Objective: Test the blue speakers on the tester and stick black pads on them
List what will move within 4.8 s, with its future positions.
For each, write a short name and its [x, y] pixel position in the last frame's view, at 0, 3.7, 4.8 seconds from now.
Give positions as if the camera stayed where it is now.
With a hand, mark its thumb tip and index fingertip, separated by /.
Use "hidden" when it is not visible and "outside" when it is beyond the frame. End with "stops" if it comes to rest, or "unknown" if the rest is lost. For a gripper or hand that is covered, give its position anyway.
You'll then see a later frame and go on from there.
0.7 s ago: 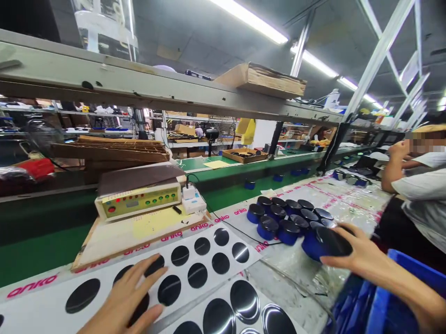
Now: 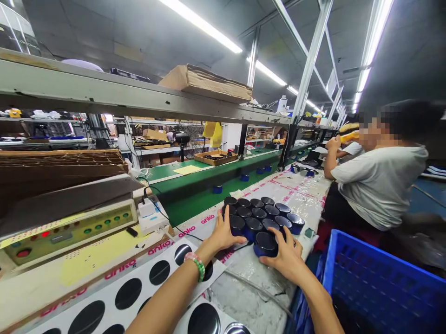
blue speaker with black top: [266, 245] [285, 248] [285, 248]
bunch of black ring-shaped pad offcuts: hidden [207, 331] outside

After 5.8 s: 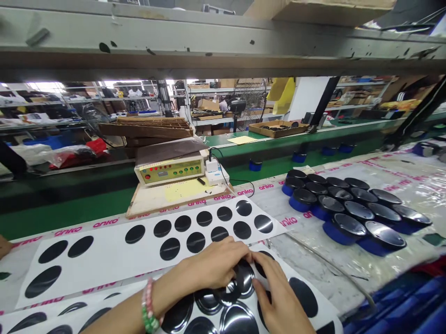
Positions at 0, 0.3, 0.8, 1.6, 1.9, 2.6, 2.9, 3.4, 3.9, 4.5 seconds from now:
bunch of black ring-shaped pad offcuts: [233, 283] [234, 282] outside [206, 318] [195, 312] [204, 302] [180, 333] outside [206, 321] [195, 298]
left hand: [226, 270]/[246, 269] [234, 272]/[247, 268] [225, 327]/[247, 323] outside [189, 304]/[210, 286] [198, 284]/[212, 286] [182, 320]/[187, 319] outside/[216, 331] outside [192, 281]/[211, 274]
right hand: [262, 274]/[252, 254] [262, 271]/[253, 248] [261, 280]/[248, 251] [265, 279]/[247, 254] [256, 276]/[239, 253] [245, 278]/[230, 262] [243, 279]/[228, 261] [234, 280]/[223, 264] [239, 275]/[231, 262] [224, 275]/[216, 262]

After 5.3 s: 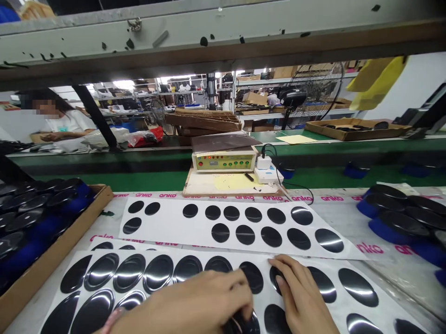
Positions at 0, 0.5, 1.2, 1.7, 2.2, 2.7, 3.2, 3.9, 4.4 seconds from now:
bunch of black ring-shaped pad offcuts: [240, 324] [240, 323] [228, 286] [179, 272] [216, 325] [204, 328] [194, 292] [192, 281] [173, 321]
left hand: [222, 314]/[241, 313] [234, 329]/[233, 331] [227, 272]/[241, 267] [187, 269]/[188, 271] [207, 305]/[223, 302] [195, 320]/[208, 324] [186, 275]/[212, 269] [179, 269]/[196, 271] [151, 317]/[188, 291]
right hand: [279, 277]/[268, 262] [283, 279]/[275, 262] [253, 282]/[243, 264] [254, 282]/[244, 265] [243, 285]/[233, 268] [242, 286]/[232, 269] [231, 285]/[219, 268] [230, 284]/[219, 270] [207, 298]/[195, 280]

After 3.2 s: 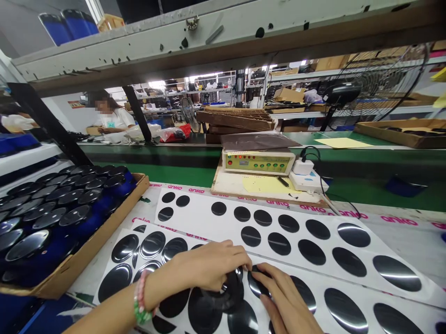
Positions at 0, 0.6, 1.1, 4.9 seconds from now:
bunch of black ring-shaped pad offcuts: [227, 291] [225, 280] [207, 314] [142, 285]
left hand: [219, 273]/[246, 272] [212, 264]/[229, 271] [187, 303]/[220, 289] [131, 277]/[164, 258]
right hand: [265, 294]/[251, 273] [263, 293]/[251, 275] [237, 301]/[225, 279] [189, 285]/[181, 271]

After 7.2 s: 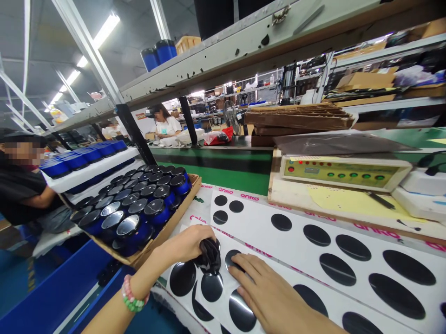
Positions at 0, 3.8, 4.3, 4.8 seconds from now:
white sheet of black round pads: [275, 299] [323, 252] [329, 250] [329, 250]
left hand: [206, 243]/[215, 249] [253, 197]/[251, 192] unknown
right hand: [241, 288]/[227, 270] outside outside unknown

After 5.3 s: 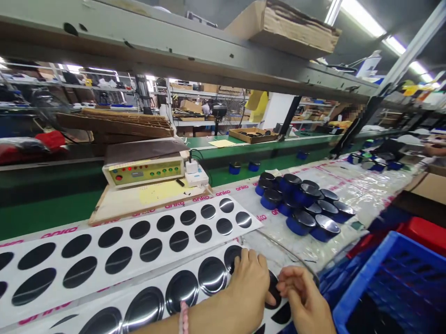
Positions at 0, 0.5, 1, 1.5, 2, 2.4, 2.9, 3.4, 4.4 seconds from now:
small bunch of black ring-shaped pad offcuts: [272, 289] [273, 289] [250, 300] [243, 264] [216, 249] [243, 307] [210, 298] [213, 278] [155, 326]
left hand: [265, 297]/[263, 272] [265, 295]/[270, 287] [253, 273]/[250, 287] [246, 270]/[258, 263] [218, 249]/[216, 249] [244, 302]/[253, 288] [197, 278]/[209, 282] [202, 270]/[206, 273] [157, 308]/[162, 319]
right hand: [285, 284]/[283, 274] [289, 280]/[287, 270] [286, 291]/[272, 270] [271, 281]/[258, 267] [271, 281]/[257, 267] [269, 282]/[256, 267] [257, 278]/[243, 263] [243, 274]/[231, 265] [233, 271]/[224, 262]

